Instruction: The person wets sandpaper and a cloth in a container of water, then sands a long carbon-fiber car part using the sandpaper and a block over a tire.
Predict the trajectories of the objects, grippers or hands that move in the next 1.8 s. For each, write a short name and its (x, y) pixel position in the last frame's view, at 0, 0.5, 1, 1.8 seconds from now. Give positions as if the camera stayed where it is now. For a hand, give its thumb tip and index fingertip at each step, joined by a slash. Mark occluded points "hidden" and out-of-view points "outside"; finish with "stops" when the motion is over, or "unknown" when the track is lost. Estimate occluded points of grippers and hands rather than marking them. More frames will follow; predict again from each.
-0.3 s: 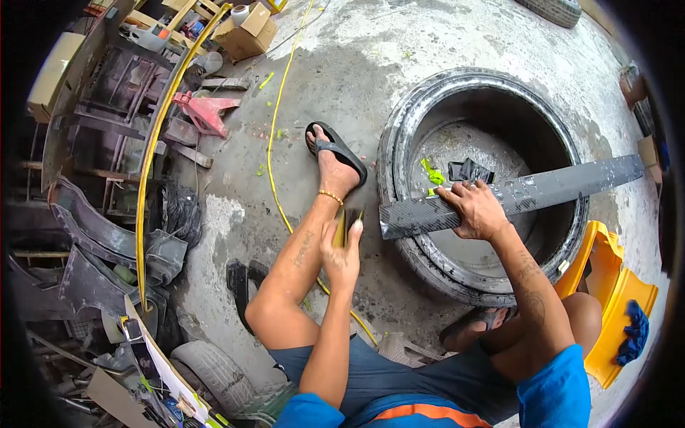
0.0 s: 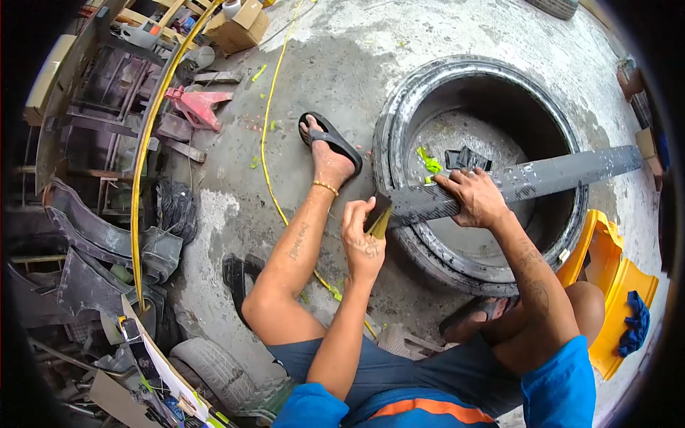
yellow sanding block with sandpaper: (378, 221) (382, 227) (381, 223) (373, 235)
left hand: (379, 227)/(373, 204) (385, 228)/(375, 213) (379, 227)/(375, 206) (379, 223)/(369, 219)

